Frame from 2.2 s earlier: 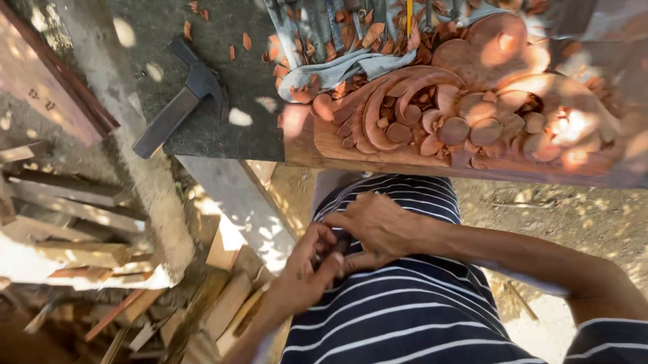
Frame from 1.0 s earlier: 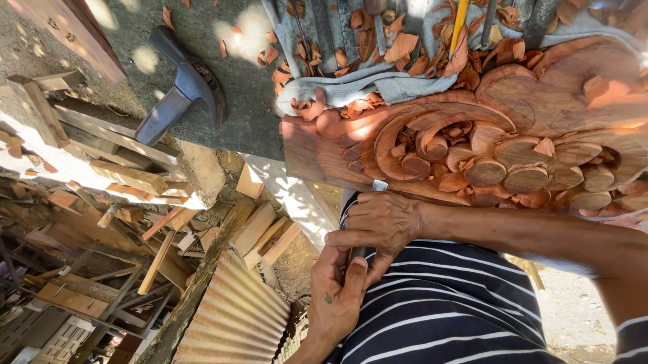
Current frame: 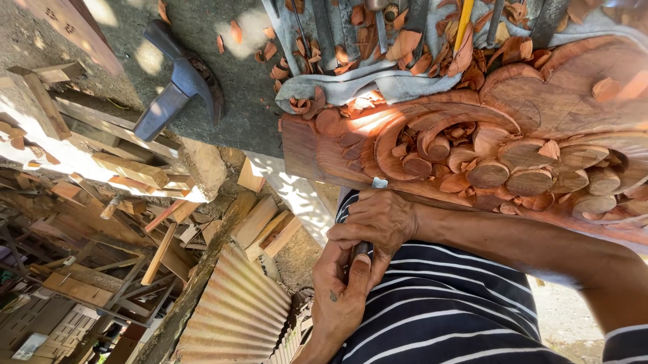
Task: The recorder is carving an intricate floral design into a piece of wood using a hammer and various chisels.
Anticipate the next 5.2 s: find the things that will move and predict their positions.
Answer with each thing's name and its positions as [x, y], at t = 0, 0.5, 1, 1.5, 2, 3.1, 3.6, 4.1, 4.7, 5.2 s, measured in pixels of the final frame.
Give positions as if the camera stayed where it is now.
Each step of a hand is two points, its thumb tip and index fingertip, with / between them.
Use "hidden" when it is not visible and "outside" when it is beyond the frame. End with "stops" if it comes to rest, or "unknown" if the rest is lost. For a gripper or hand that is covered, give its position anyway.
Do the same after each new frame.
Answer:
narrow chisel with dark wooden handle: [363, 243] [363, 236] [335, 210] [372, 285] [366, 266] [364, 263] [366, 261] [338, 235] [373, 267] [377, 269]
left hand: [360, 252]/[369, 236] [360, 248]/[366, 233] [338, 222]/[344, 206] [375, 297]/[382, 280] [365, 274]/[374, 258] [364, 272]/[373, 256] [366, 268]/[373, 253] [345, 247]/[352, 239] [374, 275]/[380, 270] [378, 277]/[387, 261]
right hand: [361, 287]/[332, 228] [362, 281]/[332, 226] [346, 243]/[324, 194] [380, 328]/[341, 264] [375, 312]/[329, 257] [370, 304]/[329, 251] [365, 291]/[331, 246] [347, 266]/[327, 217] [376, 302]/[346, 256] [377, 305]/[349, 255]

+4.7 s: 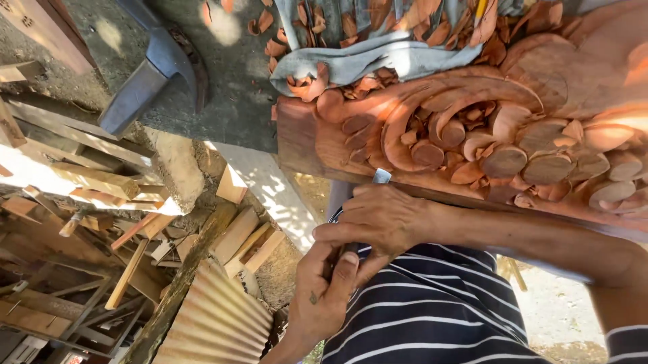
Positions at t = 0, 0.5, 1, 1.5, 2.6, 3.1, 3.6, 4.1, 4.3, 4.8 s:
narrow chisel with dark wooden handle: [350, 246] [354, 247] [351, 245] [337, 230] [336, 233] [368, 271] [353, 245] [354, 245] [353, 245] [343, 236]
left hand: [351, 255]/[359, 250] [355, 255]/[364, 239] [356, 253]/[360, 244] [328, 264]/[322, 245] [300, 271]/[307, 252] [363, 289]/[369, 261] [346, 256]/[353, 234] [349, 259]/[352, 239] [349, 257]/[352, 240] [337, 260]/[335, 242]
right hand: [356, 286]/[319, 233] [358, 289]/[323, 234] [359, 283]/[324, 232] [343, 266]/[324, 212] [341, 275]/[325, 221] [364, 302]/[351, 249] [361, 291]/[325, 232] [361, 291]/[330, 233] [359, 286]/[333, 235] [343, 269]/[331, 218]

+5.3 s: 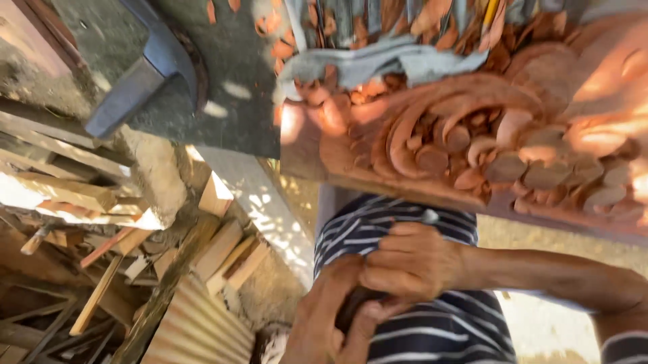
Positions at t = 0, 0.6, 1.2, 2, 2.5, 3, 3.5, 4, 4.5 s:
claw hammer: [153, 67] [153, 67] [153, 67] [153, 67] [172, 67] [452, 301] [477, 286] outside [426, 305]
narrow chisel with dark wooden handle: [364, 293] [347, 254] [346, 240] [586, 179] [535, 125] hidden hidden hidden hidden
left hand: [373, 300]/[360, 278] [349, 265]/[348, 257] [349, 257]/[351, 249] [216, 146]/[190, 123] [191, 105]/[159, 80] [402, 259]/[466, 257] [395, 240]/[451, 229] [398, 337]/outside [373, 256]/[416, 236]
right hand: [365, 319]/[365, 282] [350, 291]/[332, 240] [343, 262]/[346, 222] [505, 176]/[522, 164] [446, 150]/[474, 125] [452, 165]/[451, 160] [454, 157]/[463, 140] [470, 152]/[469, 143] [439, 166]/[437, 151]

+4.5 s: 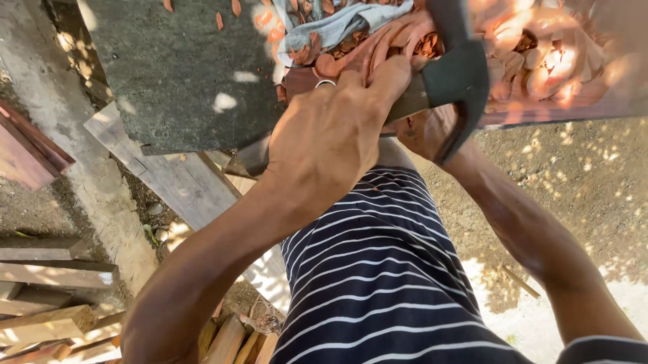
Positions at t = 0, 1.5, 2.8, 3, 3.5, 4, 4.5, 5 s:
claw hammer: [413, 94] [177, 117] [162, 151] stops
narrow chisel with dark wooden handle: hidden [485, 130] [343, 227] [338, 227] [336, 230] [321, 211] [325, 220] [319, 219]
left hand: [374, 105]/[399, 59] [208, 142]/[179, 129] [358, 261]/[359, 221] [347, 250]/[355, 221] [349, 247]/[353, 217] [331, 231]/[344, 202] [336, 238]/[348, 206] [332, 231]/[345, 204]
right hand: [396, 106]/[393, 91] [462, 158]/[457, 147] [344, 250]/[316, 205] [329, 224]/[324, 207] [330, 220]/[320, 204] [318, 202]/[314, 179] [321, 209]/[318, 192] [319, 207]/[316, 189]

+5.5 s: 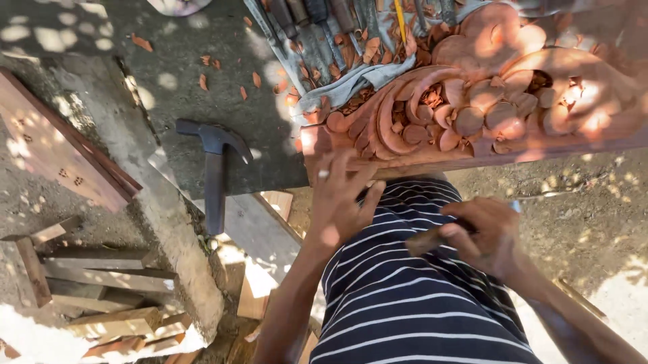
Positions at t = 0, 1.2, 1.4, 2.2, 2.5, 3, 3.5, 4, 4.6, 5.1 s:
narrow chisel with dark wooden handle: [453, 230] [503, 172] [510, 183] [475, 215] [484, 203] [506, 197] [560, 100] outside outside hidden
left hand: [380, 189]/[372, 169] [389, 161]/[362, 134] [387, 161]/[359, 133] [377, 150]/[351, 122] [383, 146]/[359, 119] [383, 145]/[359, 118] [385, 145]/[361, 118] [387, 147]/[361, 119] [389, 142]/[360, 121] [409, 129]/[383, 105]
right hand: [440, 230]/[443, 215] [499, 185]/[509, 166] [511, 194]/[513, 185] [474, 212]/[465, 209] [488, 214]/[473, 215] [497, 208]/[493, 211] unknown

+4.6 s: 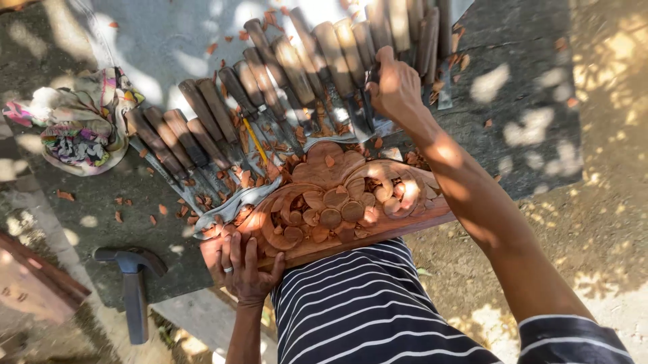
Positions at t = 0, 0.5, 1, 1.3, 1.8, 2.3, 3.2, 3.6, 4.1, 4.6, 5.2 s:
wide gouge with wooden handle: [381, 56] [414, 102] [423, 203] [393, 247] [260, 314] [257, 302] [254, 299] [243, 284] [252, 289] [244, 278] [248, 285]
left hand: [282, 252]/[254, 239] [294, 241]/[265, 227] [298, 250]/[283, 235] [263, 256]/[266, 253] [266, 328]/[262, 313] [263, 305]/[264, 303] [262, 304]/[259, 306] [248, 284]/[245, 291] [257, 294]/[254, 296] [250, 282]/[248, 284] [253, 291]/[252, 295]
right hand: [374, 83]/[382, 60] [420, 122]/[408, 100] [437, 209]/[416, 201] [391, 260]/[390, 248] [275, 335]/[226, 307] [282, 322]/[254, 305] [271, 320]/[257, 299] [256, 304]/[248, 281] [271, 318]/[252, 294] [249, 307]/[240, 283] [263, 313]/[252, 287]

